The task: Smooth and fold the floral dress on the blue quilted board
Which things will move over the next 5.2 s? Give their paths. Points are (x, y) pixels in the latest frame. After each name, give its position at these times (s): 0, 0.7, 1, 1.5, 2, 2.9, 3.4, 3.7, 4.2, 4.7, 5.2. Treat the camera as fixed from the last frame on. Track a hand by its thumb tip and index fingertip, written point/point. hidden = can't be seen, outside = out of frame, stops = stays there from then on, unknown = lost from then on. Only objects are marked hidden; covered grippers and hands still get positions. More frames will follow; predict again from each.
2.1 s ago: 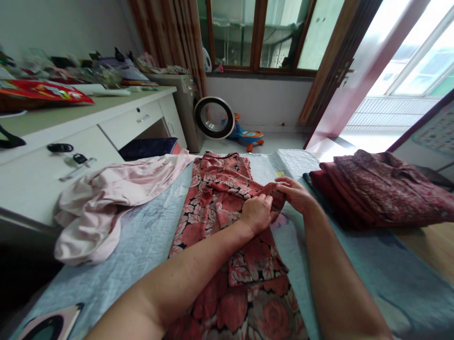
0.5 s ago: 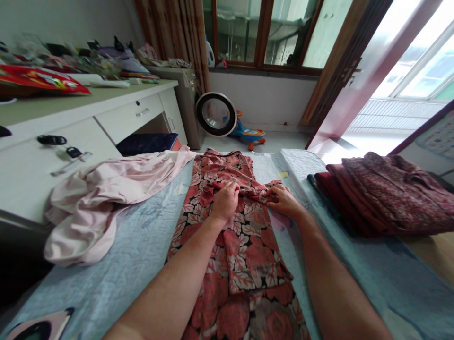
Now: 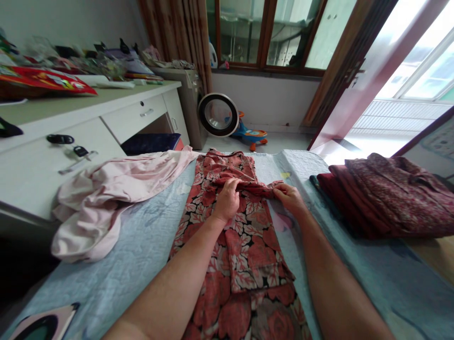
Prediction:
left hand: (236, 193)/(242, 181) (231, 195)/(238, 193) (218, 192)/(222, 187) (209, 192)/(216, 184) (208, 188)/(214, 182) (212, 187)/(217, 183) (211, 187)/(217, 187) (212, 189)/(218, 189) (223, 186)/(225, 185) (262, 216)/(263, 203) (264, 218)/(262, 209)
right hand: (273, 191)/(273, 195) (279, 192)/(281, 182) (284, 181)/(285, 181) (292, 182)/(298, 176) (274, 194)/(272, 182) (296, 180)/(295, 183) (293, 188)/(287, 186) (294, 191)/(293, 196) (283, 189)/(282, 190) (283, 188)/(282, 191) (276, 193)/(279, 195)

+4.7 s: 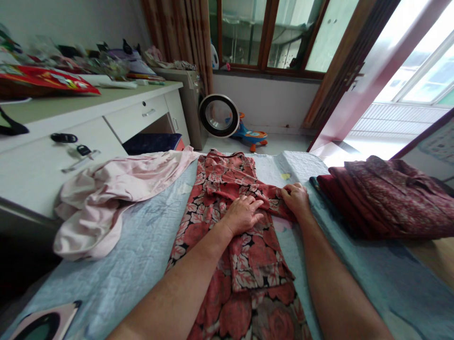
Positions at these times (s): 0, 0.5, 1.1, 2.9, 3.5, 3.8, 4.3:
left hand: (263, 216)/(263, 203) (264, 219)/(262, 210) (263, 220)/(262, 210) (261, 211)/(261, 212) (256, 209)/(262, 211) stops

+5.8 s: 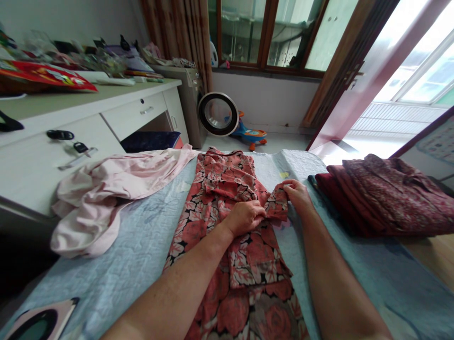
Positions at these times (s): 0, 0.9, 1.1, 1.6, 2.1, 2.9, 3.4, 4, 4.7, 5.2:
left hand: (263, 218)/(265, 219) (263, 218)/(266, 219) (262, 221)/(264, 222) (266, 216)/(265, 213) (203, 176)/(207, 169) (208, 187)/(210, 183) (215, 188)/(211, 180) (213, 189)/(209, 178) (202, 172)/(206, 169) (204, 166)/(206, 163)
right hand: (284, 188)/(282, 184) (284, 189)/(281, 188) (284, 189)/(281, 188) (283, 190)/(279, 188) (274, 187)/(269, 181) (259, 196)/(256, 190) stops

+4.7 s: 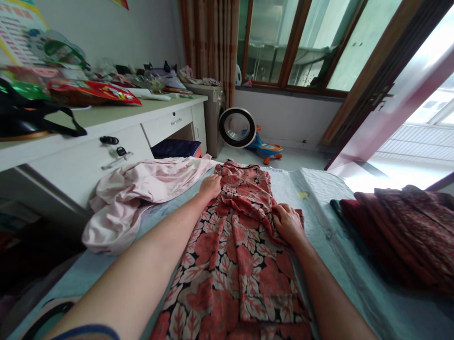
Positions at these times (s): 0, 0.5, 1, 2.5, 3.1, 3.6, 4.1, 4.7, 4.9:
red floral dress: (242, 244) (242, 242) (242, 245) (244, 270) (243, 275) (243, 263) (242, 271) stops
left hand: (218, 183)/(222, 180) (220, 177)/(222, 174) (217, 188)/(222, 185) (202, 272)/(209, 261) (188, 323)/(195, 293) (206, 251)/(207, 232) (197, 276)/(202, 253) (179, 319)/(189, 287) (186, 325)/(196, 293)
right hand: (274, 215)/(271, 209) (274, 215)/(271, 209) (274, 214)/(271, 209) outside/(193, 328) outside/(192, 331) outside/(193, 330) outside/(193, 330) outside/(195, 325) (204, 333)/(188, 318)

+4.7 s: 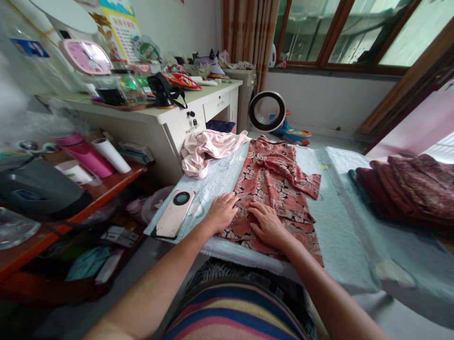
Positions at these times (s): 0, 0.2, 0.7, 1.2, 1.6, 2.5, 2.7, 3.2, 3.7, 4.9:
left hand: (237, 209)/(240, 199) (240, 211)/(244, 201) (242, 214)/(245, 201) (238, 205)/(242, 194) (241, 200)/(244, 190) (244, 187)/(246, 181) (244, 187)/(246, 180) (244, 187)/(247, 180) (245, 185)/(248, 181) (244, 174)/(248, 171)
right hand: (252, 223)/(246, 211) (252, 212)/(243, 207) (249, 209)/(242, 201) (247, 209)/(241, 201) (248, 210)/(241, 201) (248, 212)/(243, 204) (251, 198)/(245, 195) (251, 194)/(247, 187) stops

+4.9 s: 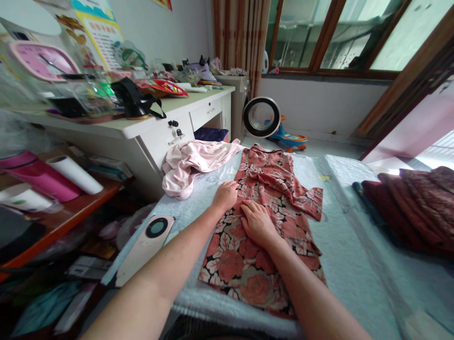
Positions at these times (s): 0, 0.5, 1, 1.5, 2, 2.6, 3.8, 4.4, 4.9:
left hand: (236, 190)/(241, 187) (233, 202)/(238, 197) (233, 210)/(237, 201) (228, 207)/(233, 204) (225, 209)/(231, 208) (230, 212)/(238, 211) stops

